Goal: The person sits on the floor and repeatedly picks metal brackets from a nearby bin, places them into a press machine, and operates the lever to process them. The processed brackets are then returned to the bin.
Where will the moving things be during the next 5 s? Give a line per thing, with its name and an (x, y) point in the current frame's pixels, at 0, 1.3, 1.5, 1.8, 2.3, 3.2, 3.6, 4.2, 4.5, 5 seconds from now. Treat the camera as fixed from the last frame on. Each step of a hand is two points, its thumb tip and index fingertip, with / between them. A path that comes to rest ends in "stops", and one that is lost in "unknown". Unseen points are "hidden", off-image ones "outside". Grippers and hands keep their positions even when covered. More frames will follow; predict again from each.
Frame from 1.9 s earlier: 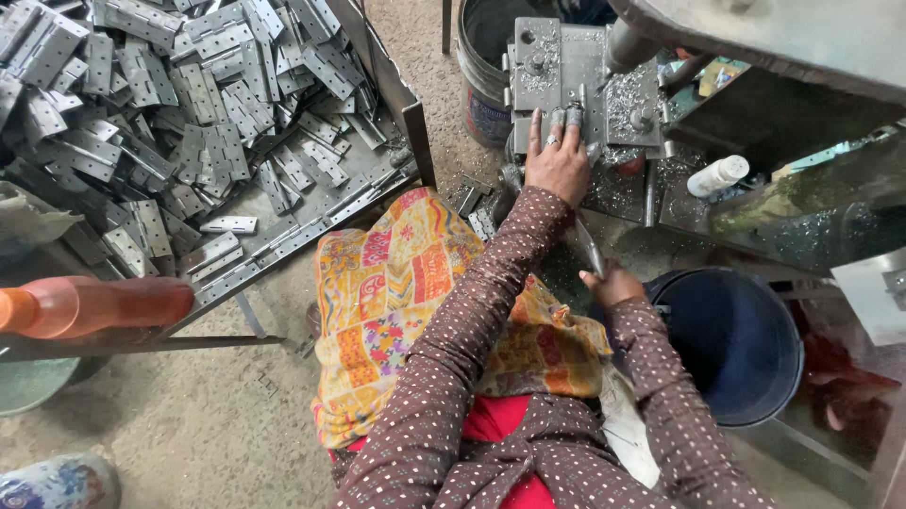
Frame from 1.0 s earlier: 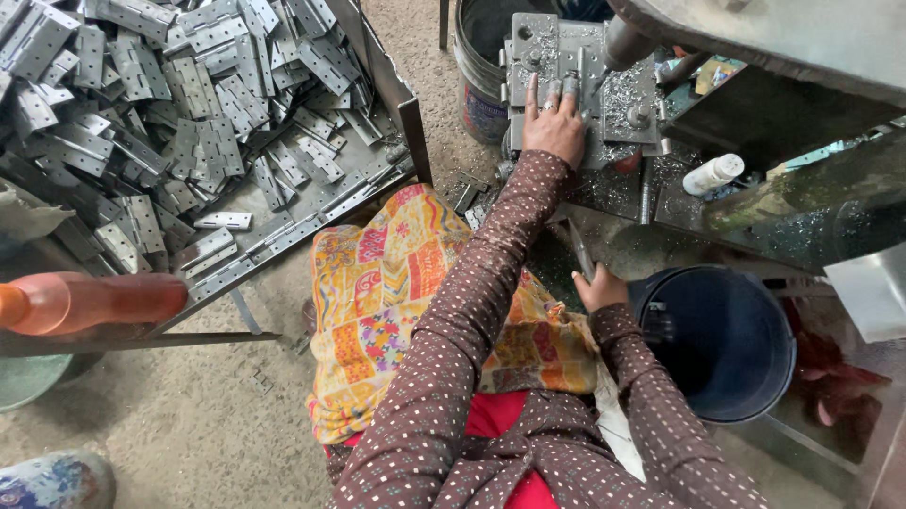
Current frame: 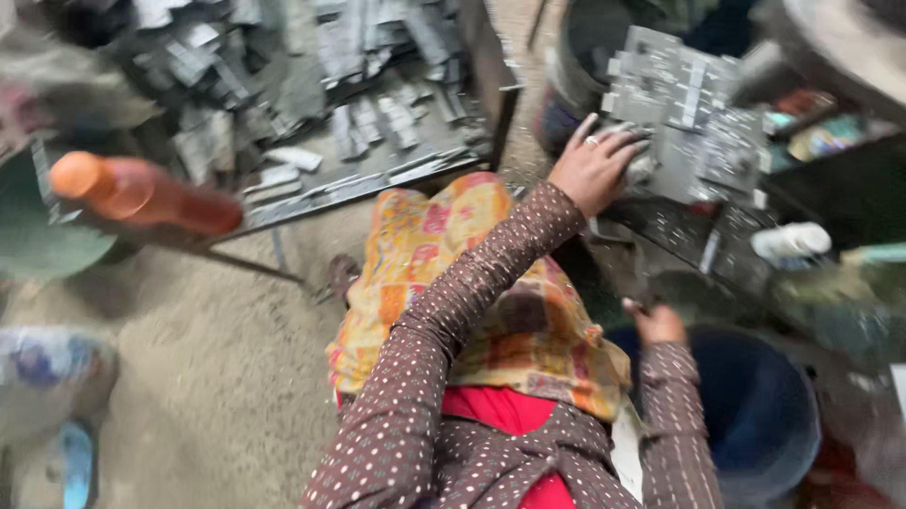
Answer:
metal lever handle: (640, 287) (662, 267) (651, 263) (643, 262) (637, 269) (622, 273) (626, 272) (625, 270) (613, 278) (623, 270)
steel hinge bracket: (692, 93) (692, 93) (692, 93) (692, 93) (692, 93) (689, 77) (691, 76) (682, 61) hidden hidden
steel hinge bracket: hidden (338, 102) (405, 113) (612, 119) (666, 165) (664, 141) (665, 141) (663, 123) (670, 109) (679, 90)
left hand: (620, 173)/(635, 141) (336, 114)/(316, 88) (393, 123)/(383, 96) (583, 117)/(589, 90) (648, 201)/(657, 160) (656, 153)/(658, 129) (650, 167)/(648, 156) (649, 145)/(654, 129) (654, 134)/(660, 117) (649, 135)/(663, 117)
right hand: (627, 300)/(651, 311) (649, 295)/(671, 299) (640, 288)/(664, 294) (632, 286)/(657, 291) (623, 289)/(648, 296) (613, 291)/(632, 297) (615, 293)/(635, 299) (615, 293)/(633, 299) (606, 294)/(624, 300) (611, 293)/(633, 299)

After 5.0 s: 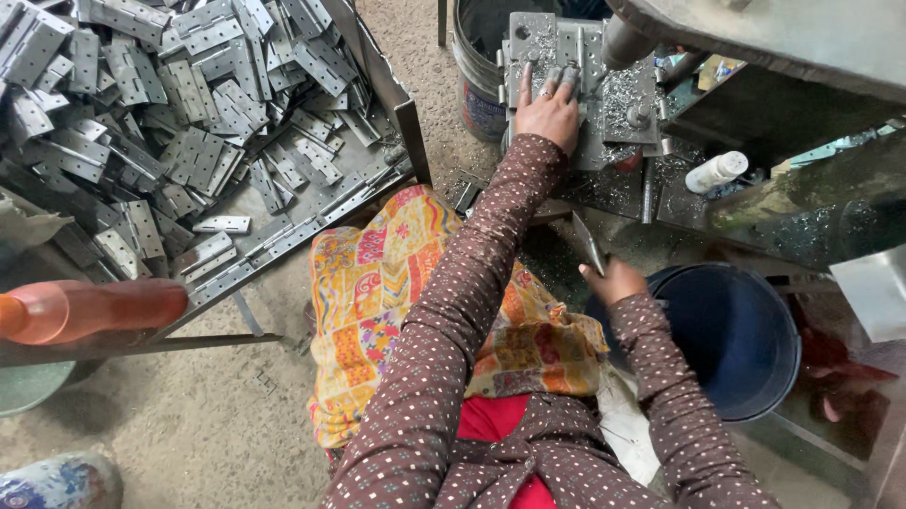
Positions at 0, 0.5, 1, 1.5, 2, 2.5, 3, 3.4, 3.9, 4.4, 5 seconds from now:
metal lever handle: (587, 243) (594, 239) (591, 245) (590, 242) (590, 243) (577, 249) (588, 238) (580, 250) (580, 254) (582, 249) (609, 238)
steel hinge bracket: (579, 61) (582, 81) (590, 171) (558, 126) (556, 144) (570, 114) (574, 99) (573, 98) (578, 82) (579, 60) (562, 77)
left hand: (564, 111)/(574, 90) (576, 133)/(576, 124) (582, 184)/(582, 163) (568, 122)/(568, 110) (578, 185)/(557, 150) (568, 143)/(562, 120) (575, 133)/(568, 116) (570, 138)/(570, 130) (571, 138)/(567, 134) (579, 118)/(569, 123) (368, 160)/(358, 129)
right hand: (581, 269)/(605, 268) (589, 269)/(614, 270) (587, 269)/(614, 266) (584, 270)/(611, 269) (584, 270)/(610, 270) (575, 268)/(596, 269) (584, 272)/(607, 271) (576, 273)/(597, 276) (572, 277)/(592, 278) (577, 270)/(598, 269) (604, 274)/(632, 279)

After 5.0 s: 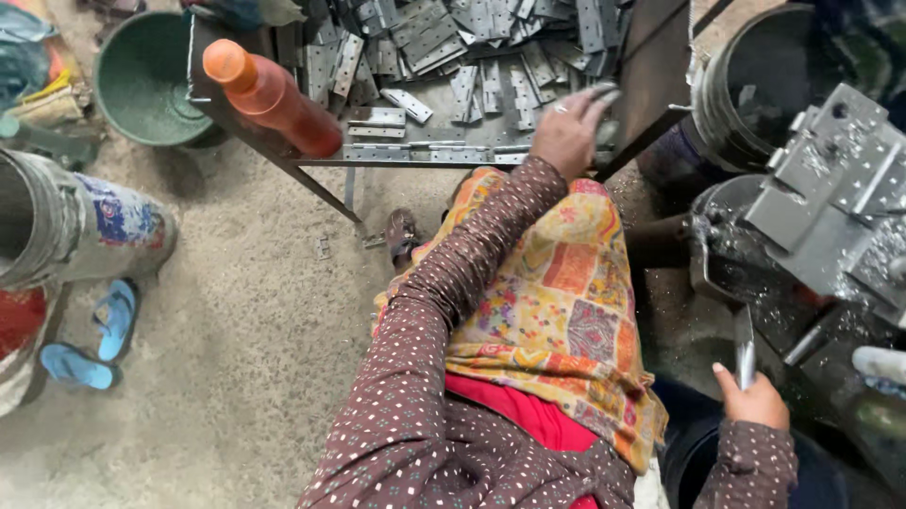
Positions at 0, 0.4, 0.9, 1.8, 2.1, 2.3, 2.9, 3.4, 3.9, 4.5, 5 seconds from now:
metal lever handle: (745, 339) (751, 347) (755, 347) (730, 328) (729, 329) (724, 326) (721, 319) (707, 329) (706, 326) (704, 327) (729, 336)
steel hinge bracket: (875, 181) (875, 181) (875, 181) (875, 181) (889, 158) (899, 145) (904, 129) (901, 134) hidden hidden hidden
steel hinge bracket: hidden (437, 16) (452, 38) (834, 226) (839, 225) (850, 210) (861, 192) (856, 198) (885, 171) (889, 161) (837, 281)
left hand: (596, 128)/(614, 93) (445, 40)/(441, 5) (452, 71)/(455, 46) (788, 263)/(808, 224) (795, 252)/(816, 218) (806, 232)/(826, 200) (808, 227)/(813, 210) (812, 221)/(813, 210) (821, 217)/(811, 211) (829, 204)/(816, 200) (784, 293)/(805, 274)
right hand: (717, 368)/(737, 389) (718, 367)/(736, 396) (722, 368)/(739, 397) (703, 348)/(725, 362) (712, 353)/(730, 362) (701, 353)/(720, 368) (694, 350)/(714, 365) (689, 350)/(710, 360) (687, 343)/(704, 355) (684, 344)/(701, 358) (703, 354)/(722, 364)

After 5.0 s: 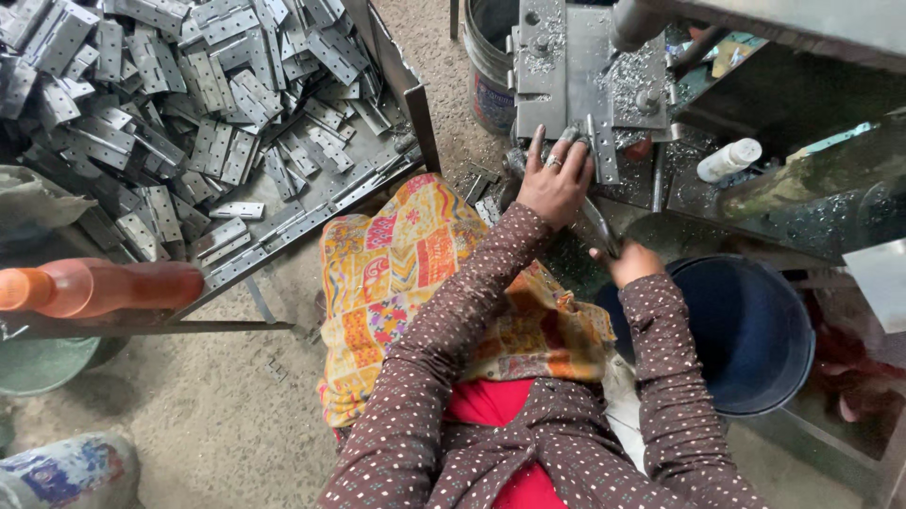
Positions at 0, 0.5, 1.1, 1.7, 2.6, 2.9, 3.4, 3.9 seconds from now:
metal lever handle: (600, 228) (594, 227) (594, 230) (584, 242) (593, 226) (583, 231) (587, 231) (614, 220)
steel hinge bracket: (593, 148) (567, 85) (579, 125) (579, 100) (580, 70) (582, 56) (586, 32) (566, 57)
left hand: (584, 177)/(587, 154) (574, 99)/(563, 94) (587, 162)/(561, 136) (573, 134)/(569, 112) (574, 114)/(579, 105) (573, 111)/(579, 106) (584, 103)/(581, 107) (408, 133)/(390, 112)
right hand: (589, 254)/(613, 251) (588, 255)/(611, 258) (587, 256)/(614, 260) (575, 258)/(593, 259) (585, 257)/(608, 261) (576, 252)/(596, 254) (579, 252)/(602, 251) (607, 257)/(633, 265)

